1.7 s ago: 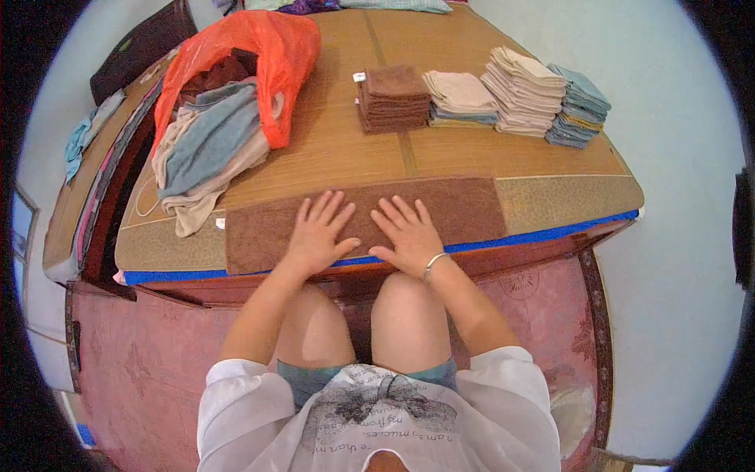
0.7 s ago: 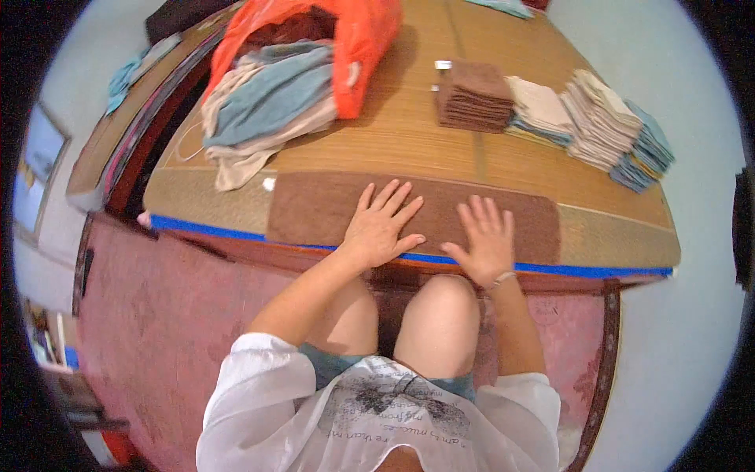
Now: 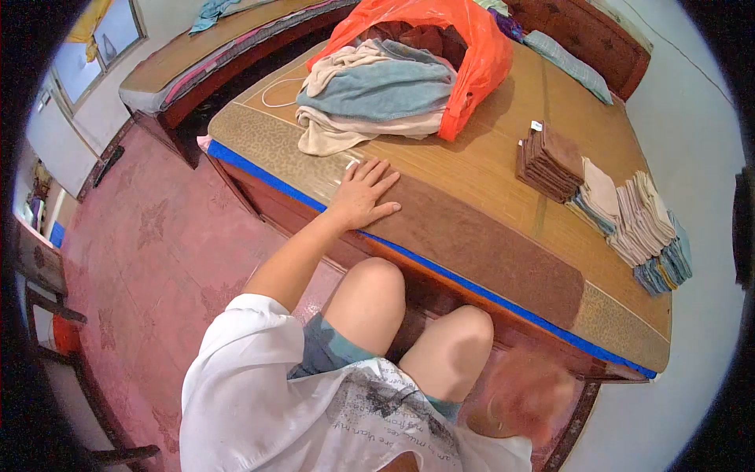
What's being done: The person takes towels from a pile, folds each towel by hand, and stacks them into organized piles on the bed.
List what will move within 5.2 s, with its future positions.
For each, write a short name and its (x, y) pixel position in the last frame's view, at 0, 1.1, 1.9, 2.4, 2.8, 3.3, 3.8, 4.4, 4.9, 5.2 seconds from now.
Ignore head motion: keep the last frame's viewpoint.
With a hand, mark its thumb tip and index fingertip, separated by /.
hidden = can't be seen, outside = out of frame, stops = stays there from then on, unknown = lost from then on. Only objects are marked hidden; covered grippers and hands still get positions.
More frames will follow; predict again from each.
brown towel with white tag: (466, 240) (466, 240) (466, 240) (466, 240) (466, 240) (468, 240) (473, 237) (466, 236) (501, 252) (506, 248)
right hand: (529, 410)/(536, 376) outside (450, 444)/(423, 445) (487, 268)/(510, 245) (556, 284)/(576, 273) (570, 300)/(576, 303) (578, 301)/(581, 302) (531, 274)/(535, 266) (474, 226)/(464, 221) (526, 229)/(520, 221)

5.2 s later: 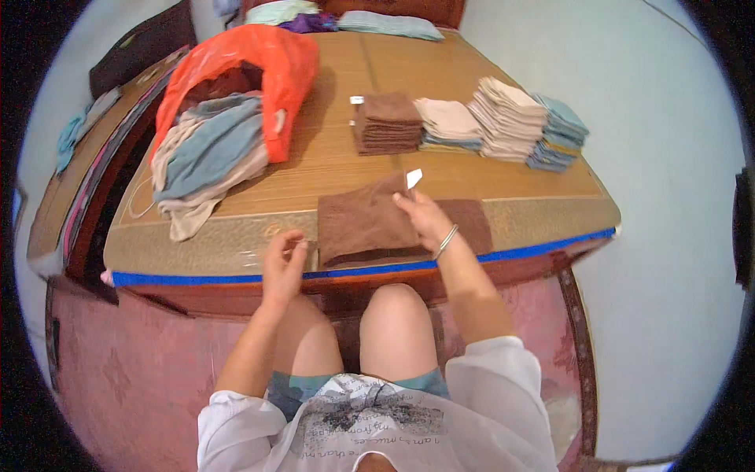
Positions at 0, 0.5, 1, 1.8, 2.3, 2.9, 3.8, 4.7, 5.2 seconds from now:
brown towel with white tag: (383, 222) (428, 227) (431, 230) (366, 237) stops
left hand: (303, 244)/(301, 235) (355, 228)/(344, 242) (370, 231)/(353, 234) (295, 250)/(289, 251) (368, 263)/(362, 226) (336, 278)/(322, 226) (366, 242)/(350, 204) (396, 251)/(384, 214) (401, 255)/(389, 215)
right hand: (394, 194)/(388, 190) (468, 205)/(464, 205) (470, 215)/(478, 209) (417, 224)/(424, 200) (375, 245)/(380, 219) (380, 242)/(387, 211) (371, 244)/(373, 212) (396, 239)/(401, 214) (433, 243)/(451, 224)

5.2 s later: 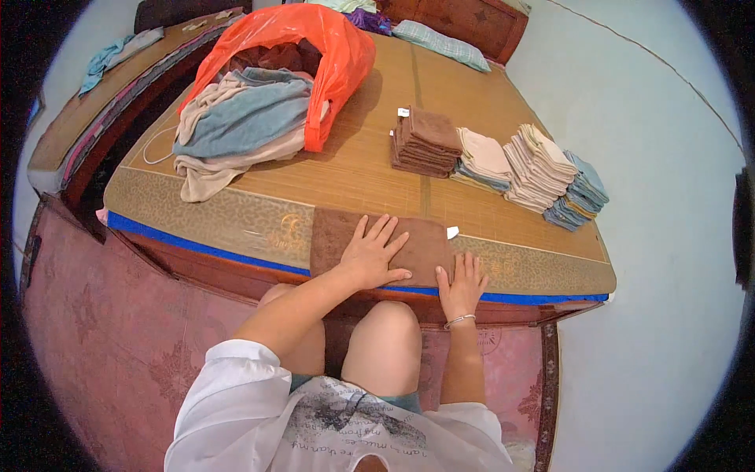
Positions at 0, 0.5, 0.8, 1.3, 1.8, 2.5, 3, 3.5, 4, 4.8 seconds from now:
brown towel with white tag: (387, 248) (379, 249) (354, 239) (363, 238) (349, 244) (346, 244) (346, 244) (346, 244) (348, 242) (349, 238)
left hand: (408, 274)/(405, 232) (407, 270)/(402, 233) (405, 211)/(410, 218) (363, 216)/(369, 211) (327, 234)/(327, 223) (395, 253)/(391, 222) (387, 257)/(380, 217) (338, 229)/(329, 203) (318, 217)/(322, 204) (322, 216)/(325, 205)
right hand: (440, 269)/(461, 255) (436, 263)/(448, 254) (393, 247)/(405, 225) (353, 298)/(367, 275) (353, 305)/(369, 286) (356, 310)/(367, 286) (377, 287)/(383, 265) (339, 276)/(358, 236) (334, 283)/(332, 237) (334, 283)/(332, 236)

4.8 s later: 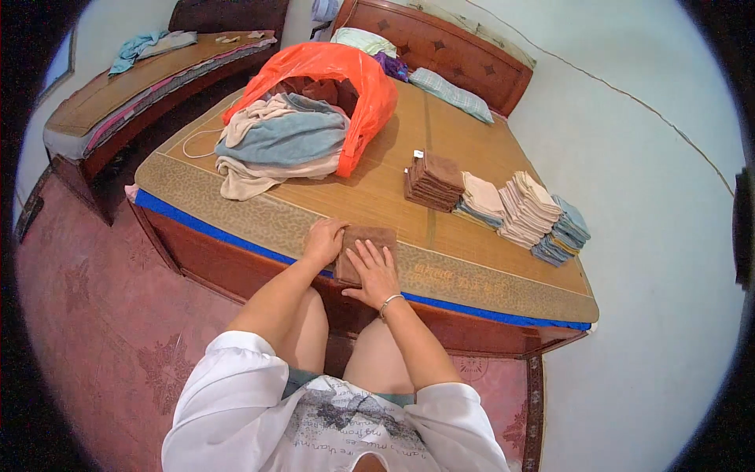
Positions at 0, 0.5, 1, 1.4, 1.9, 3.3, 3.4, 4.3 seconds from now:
brown towel with white tag: (366, 251) (369, 254) (365, 252) (423, 250) (524, 178) (442, 171) (446, 166) (446, 166)
light blue towel: (287, 137) (287, 137) (287, 137) (287, 137) (287, 137) (287, 137) (287, 137) (265, 114)
left hand: (341, 232)/(345, 224) (346, 230)/(350, 220) (340, 215)/(342, 211) (353, 217)/(357, 213) (385, 250)/(391, 248) (401, 264)/(404, 261) (401, 265)/(404, 261) (398, 255)/(400, 248)
right hand: (346, 291)/(350, 250) (354, 292)/(354, 251) (354, 288)/(351, 253) (464, 243)/(442, 236) (518, 176)/(527, 170) (411, 179)/(429, 153) (394, 165)/(406, 143) (341, 69)/(339, 72)

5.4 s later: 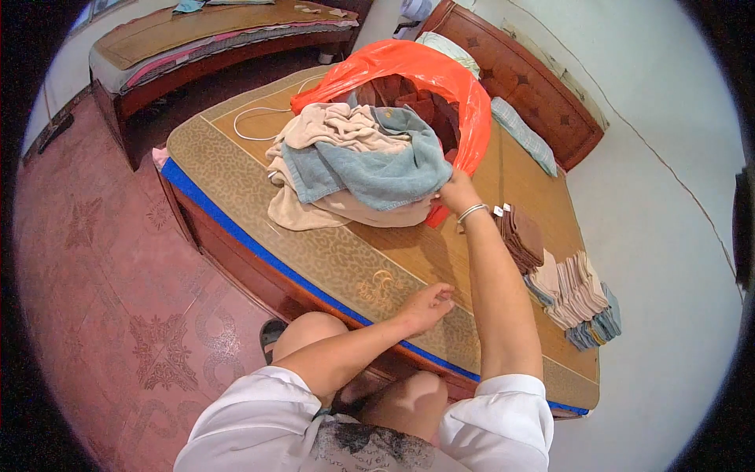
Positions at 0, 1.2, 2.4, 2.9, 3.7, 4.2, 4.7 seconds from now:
light blue towel: (380, 169) (566, 244) (456, 332) (458, 341) (499, 330) (506, 335) (471, 311)
left hand: (450, 304)/(450, 289) (425, 263)/(412, 228) (410, 306)/(424, 302) (481, 258)/(491, 248) (354, 146)/(386, 139) (352, 109)/(365, 112) (371, 151)/(374, 151)
right hand: (428, 181)/(426, 170) (667, 182)/(652, 169) (463, 351)/(456, 337) (474, 365)/(471, 357) (590, 362)/(595, 356) (607, 364)/(609, 358) (593, 323)/(590, 322)

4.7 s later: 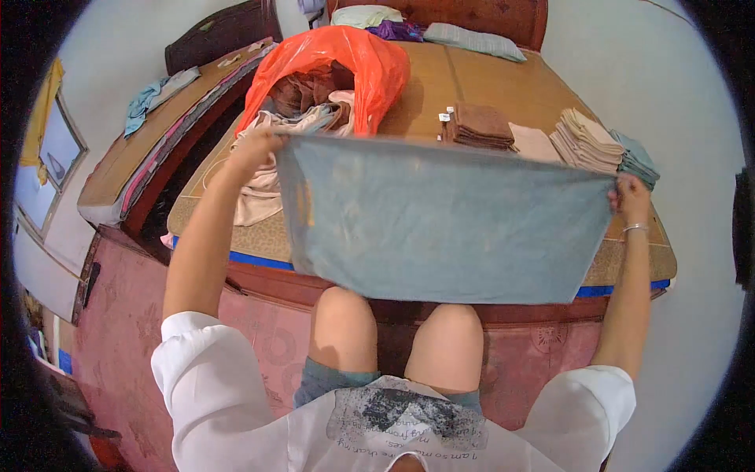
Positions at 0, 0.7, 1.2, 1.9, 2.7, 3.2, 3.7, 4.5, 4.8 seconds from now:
light blue towel: (442, 221) (433, 275) (428, 269) (427, 271) (423, 270) (426, 270) (434, 273) stops
left hand: (283, 140)/(288, 138) (259, 267)/(266, 268) (301, 216)/(297, 214) (302, 240)/(298, 237) (298, 237)/(288, 228) (298, 236)/(288, 218) (287, 235)/(287, 229) stops
right hand: (619, 176)/(617, 178) (592, 299)/(591, 292) (561, 249)/(565, 244) (562, 248)/(564, 241) (563, 250)/(563, 242) (560, 254)/(562, 242) (548, 250)/(554, 240) (542, 244)/(548, 239) (550, 240)/(552, 238)

